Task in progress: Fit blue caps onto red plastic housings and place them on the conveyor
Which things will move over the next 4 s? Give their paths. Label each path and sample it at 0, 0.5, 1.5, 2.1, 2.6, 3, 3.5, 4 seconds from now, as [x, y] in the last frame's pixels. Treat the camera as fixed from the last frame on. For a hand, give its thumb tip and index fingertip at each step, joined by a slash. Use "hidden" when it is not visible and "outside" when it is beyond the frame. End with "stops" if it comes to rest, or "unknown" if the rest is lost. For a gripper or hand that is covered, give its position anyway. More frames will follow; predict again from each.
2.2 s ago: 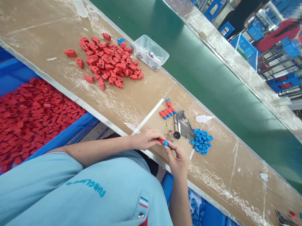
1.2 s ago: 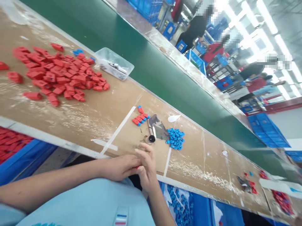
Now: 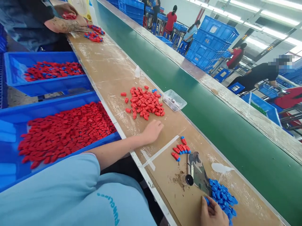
red plastic housing: hidden [149, 122] [168, 161] [171, 178] [172, 179] [173, 176] [172, 179] [170, 184]
blue cap: [207, 200] [208, 203] [199, 190] [194, 184] [193, 184] [194, 187] [176, 185] [174, 188]
left hand: [156, 131]/[161, 131] [149, 123]/[151, 125] [164, 160]/[172, 165] [169, 179]/[178, 183] [171, 180]/[178, 185] [172, 181]/[175, 180] [171, 183]/[175, 182] [171, 187]/[172, 188]
right hand: [204, 196]/[206, 198] [204, 202]/[206, 200] [199, 193]/[201, 189] [196, 188]/[195, 181] [196, 187]/[194, 179] [196, 190]/[194, 183] [177, 187]/[177, 182] [174, 190]/[174, 186]

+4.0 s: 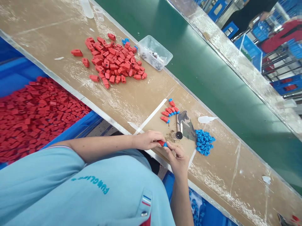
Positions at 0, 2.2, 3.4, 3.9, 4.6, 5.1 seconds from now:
red plastic housing: [161, 143] [166, 115] stops
blue cap: [166, 144] [168, 119] stops
red plastic housing: hidden [128, 94] [162, 135] [165, 137] [164, 141] [163, 142]
blue cap: hidden [199, 149] [183, 138] [177, 143] [168, 143] [167, 145]
left hand: [163, 145]/[164, 145] [127, 97]/[128, 91] [164, 139]/[167, 135] [163, 139]/[168, 140] [164, 143]/[167, 143] [165, 145]/[167, 145]
right hand: [166, 147]/[165, 144] [195, 150]/[200, 145] [184, 140]/[182, 134] [178, 145]/[178, 140] [168, 146]/[168, 143] [167, 148]/[167, 145]

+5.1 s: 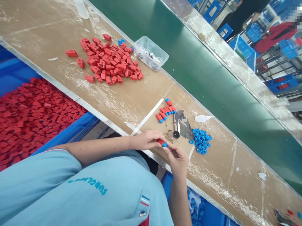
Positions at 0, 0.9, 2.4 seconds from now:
red plastic housing: [161, 142] [162, 157] hidden
blue cap: [165, 145] [167, 161] hidden
bunch of blue-capped red housings: [167, 110] [167, 110] [195, 91]
left hand: [163, 145]/[165, 144] [162, 157]/[160, 159] [193, 100]/[197, 97]
right hand: [165, 148]/[165, 145] [179, 162]/[169, 143] [189, 142]/[188, 140]

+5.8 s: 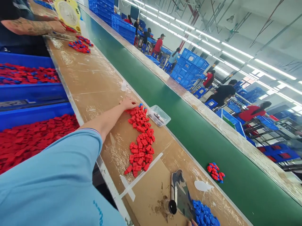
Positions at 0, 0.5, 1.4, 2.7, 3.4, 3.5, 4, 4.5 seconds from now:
red plastic housing: hidden hidden [143, 183] [160, 203] [159, 201] [159, 201] [159, 202] [159, 204]
blue cap: hidden hidden outside [182, 218] [177, 211] [177, 211] [179, 212] [170, 219]
left hand: [139, 105]/[136, 103] [135, 127]/[135, 124] [143, 183]/[147, 182] [157, 205]/[164, 206] [158, 204]/[167, 203] [157, 206]/[166, 201] [157, 207]/[162, 207] [158, 211]/[161, 207]

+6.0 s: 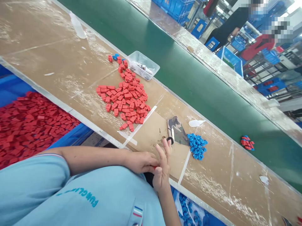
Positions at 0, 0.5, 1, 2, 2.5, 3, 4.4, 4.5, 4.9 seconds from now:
red plastic housing: hidden [165, 121] [164, 106] stops
blue cap: hidden [168, 123] [168, 107] stops
red plastic housing: hidden hidden hidden [153, 140] [154, 141] [153, 140] [152, 149] [152, 148] [156, 147]
blue cap: hidden hidden [197, 158] [178, 146] [172, 143] [172, 143] [155, 151] [155, 151] [160, 150]
right hand: [158, 168]/[155, 145] [193, 156]/[194, 153] [195, 156]/[195, 154] [179, 149]/[180, 144] [175, 145]/[174, 141] [174, 146]/[173, 141] [156, 153]/[156, 151] [156, 154]/[157, 152] [154, 164]/[152, 146]

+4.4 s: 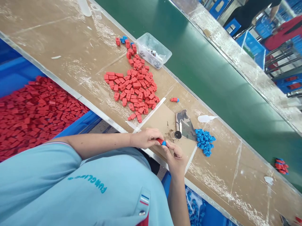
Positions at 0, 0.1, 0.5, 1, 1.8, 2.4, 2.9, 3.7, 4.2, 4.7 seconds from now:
red plastic housing: [160, 141] [160, 141] [165, 140] [171, 139] [172, 99] stops
blue cap: [164, 144] [164, 144] [169, 144] [176, 143] [177, 100] stops
red plastic housing: hidden hidden hidden hidden [161, 103] [165, 129] [165, 137] [163, 135] [163, 137] [161, 140]
blue cap: hidden hidden hidden hidden [204, 153] [197, 147] [185, 139] [182, 137] [181, 144] [171, 145]
left hand: [161, 143]/[162, 144] [161, 144]/[162, 145] [163, 158]/[163, 160] [171, 140]/[171, 142] [157, 102]/[158, 103] [162, 132]/[165, 131] [163, 139]/[171, 137] [164, 141]/[166, 138] [162, 141]/[168, 139] [162, 145]/[160, 139]
right hand: [164, 146]/[164, 143] [164, 147]/[164, 144] [163, 157]/[161, 139] [197, 156]/[194, 145] [202, 153]/[203, 151] [196, 148]/[198, 145] [187, 142]/[186, 138] [183, 140]/[182, 137] [182, 147]/[182, 140] [171, 147]/[173, 144]

